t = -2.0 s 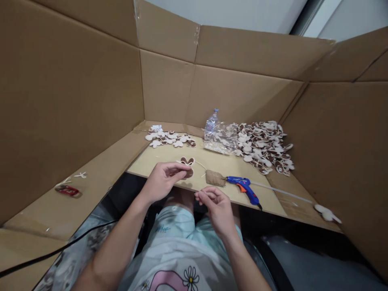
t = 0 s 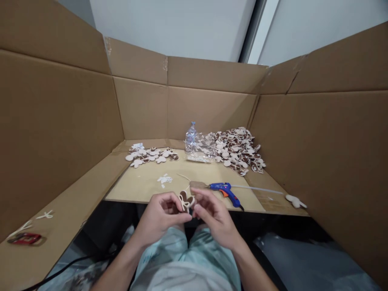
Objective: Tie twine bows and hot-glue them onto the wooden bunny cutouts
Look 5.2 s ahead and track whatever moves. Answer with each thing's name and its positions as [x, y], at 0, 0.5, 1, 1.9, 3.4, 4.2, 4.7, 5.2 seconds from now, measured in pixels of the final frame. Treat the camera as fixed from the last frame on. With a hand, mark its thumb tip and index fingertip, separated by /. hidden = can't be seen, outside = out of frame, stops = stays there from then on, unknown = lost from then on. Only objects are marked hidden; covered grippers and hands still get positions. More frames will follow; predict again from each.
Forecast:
blue hot glue gun: [224, 188] [224, 188] [225, 189] [228, 178] [218, 185] [219, 184] [221, 184] [227, 182]
brown bunny cutout with bow: [187, 202] [203, 232] hidden hidden hidden hidden hidden hidden
brown bunny cutout with bow: hidden hidden hidden hidden [184, 192] [184, 193] [183, 193] [171, 185]
small white tag: [191, 210] [206, 242] hidden hidden hidden hidden hidden hidden
left hand: [192, 216]/[182, 212] [192, 234]/[189, 220] [159, 236]/[163, 231] [167, 160]/[165, 156] [188, 194]/[188, 188] [187, 194]/[180, 184] [186, 195]/[180, 184] [175, 184]/[175, 179]
right hand: [196, 206]/[190, 192] [209, 224]/[206, 223] [229, 200]/[230, 196] [233, 189]/[233, 186] [219, 200]/[221, 186] [221, 200]/[222, 187] [224, 199]/[224, 186] [226, 191]/[229, 186]

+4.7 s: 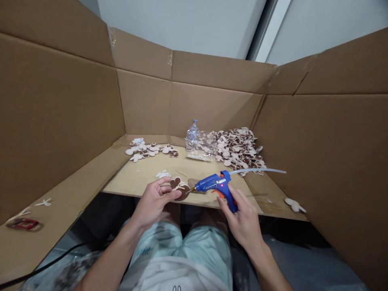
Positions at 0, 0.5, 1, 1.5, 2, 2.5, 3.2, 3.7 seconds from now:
brown bunny cutout with bow: [180, 189] [169, 180] [158, 174] [153, 173] [163, 178] [170, 183] [176, 187] [179, 190]
small white tag: hidden hidden hidden hidden [171, 194] [181, 193] [182, 204] [182, 203]
left hand: [182, 191]/[177, 180] [172, 180]/[173, 176] [159, 174]/[148, 174] [152, 172]/[147, 174] [162, 177]/[156, 179] [166, 185]/[174, 182] [179, 202]/[182, 191] [180, 204]/[181, 198]
right hand: [221, 198]/[222, 185] [224, 190]/[228, 186] [188, 200]/[188, 191] [167, 207]/[166, 196] [174, 198]/[169, 198] [186, 195]/[182, 193] [185, 206]/[194, 209] [185, 207]/[194, 208]

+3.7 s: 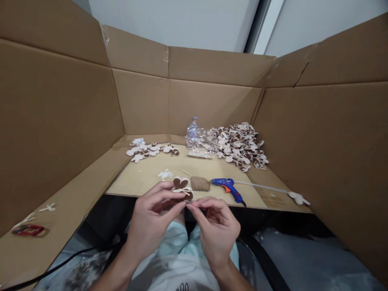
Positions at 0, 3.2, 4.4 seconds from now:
blue hot glue gun: [227, 184] [226, 168] [228, 179]
right hand: [190, 206]/[199, 207] [231, 182]/[230, 174] [225, 197]/[231, 184]

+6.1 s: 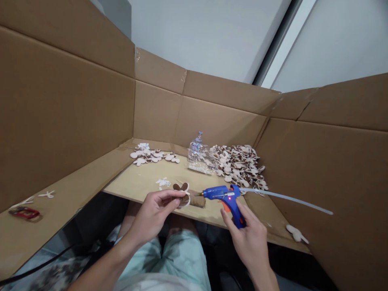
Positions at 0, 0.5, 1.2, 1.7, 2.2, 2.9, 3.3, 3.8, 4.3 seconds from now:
blue hot glue gun: [227, 194] [222, 201] stops
brown bunny cutout with bow: [181, 194] [163, 177] [151, 172] [158, 177] [161, 179] [194, 205] [197, 210] [200, 215] [202, 218]
small white tag: hidden hidden hidden [169, 206] [179, 201] [207, 222] [206, 223] [205, 229] [203, 231]
left hand: [182, 199]/[187, 194] [165, 180]/[168, 174] [152, 176]/[157, 171] [159, 179]/[163, 175] [163, 182]/[168, 177] [188, 216]/[201, 212] [191, 223]/[206, 218] [196, 232]/[208, 226] [198, 227]/[203, 227]
right hand: [225, 209]/[230, 200] [218, 204]/[223, 201] [163, 213]/[165, 204] [170, 210]/[167, 210] [180, 196]/[181, 194] [212, 225]/[220, 218] [208, 229]/[215, 225] [206, 232]/[216, 220] [212, 226]/[209, 203]

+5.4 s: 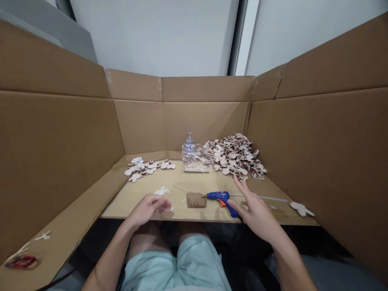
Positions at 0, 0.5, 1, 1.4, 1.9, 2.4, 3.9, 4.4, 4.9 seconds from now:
blue hot glue gun: [222, 197] [222, 196] [217, 182] [217, 185] [214, 193] [211, 196] [217, 192] [224, 198] [226, 200]
brown bunny cutout with bow: [169, 166] [172, 163] [172, 164] [171, 189] [168, 207] [167, 208] [167, 209] [153, 198] [148, 199]
left hand: [170, 198]/[170, 208] [177, 166]/[175, 162] [177, 163]/[176, 160] [172, 185]/[171, 187] [177, 205]/[179, 203] [176, 208]/[176, 199] [174, 208]/[175, 199] [160, 196]/[159, 186] [155, 193]/[157, 186]
right hand: [229, 196]/[232, 179] [231, 204]/[227, 203] [225, 193]/[222, 187] [224, 198]/[222, 186] [212, 209]/[215, 197] [210, 212]/[212, 200] [217, 206]/[217, 195] [219, 199]/[224, 199] [169, 220]/[163, 219]

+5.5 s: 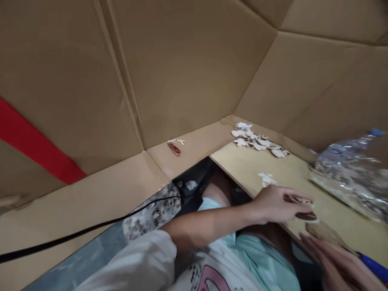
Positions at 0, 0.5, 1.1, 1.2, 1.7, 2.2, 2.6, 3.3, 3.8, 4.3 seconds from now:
brown bunny cutout with bow: [308, 200] [322, 225] [382, 258] [384, 259] [383, 264] outside outside outside [355, 279] outside
small white tag: hidden [370, 274] outside outside outside outside hidden hidden hidden hidden

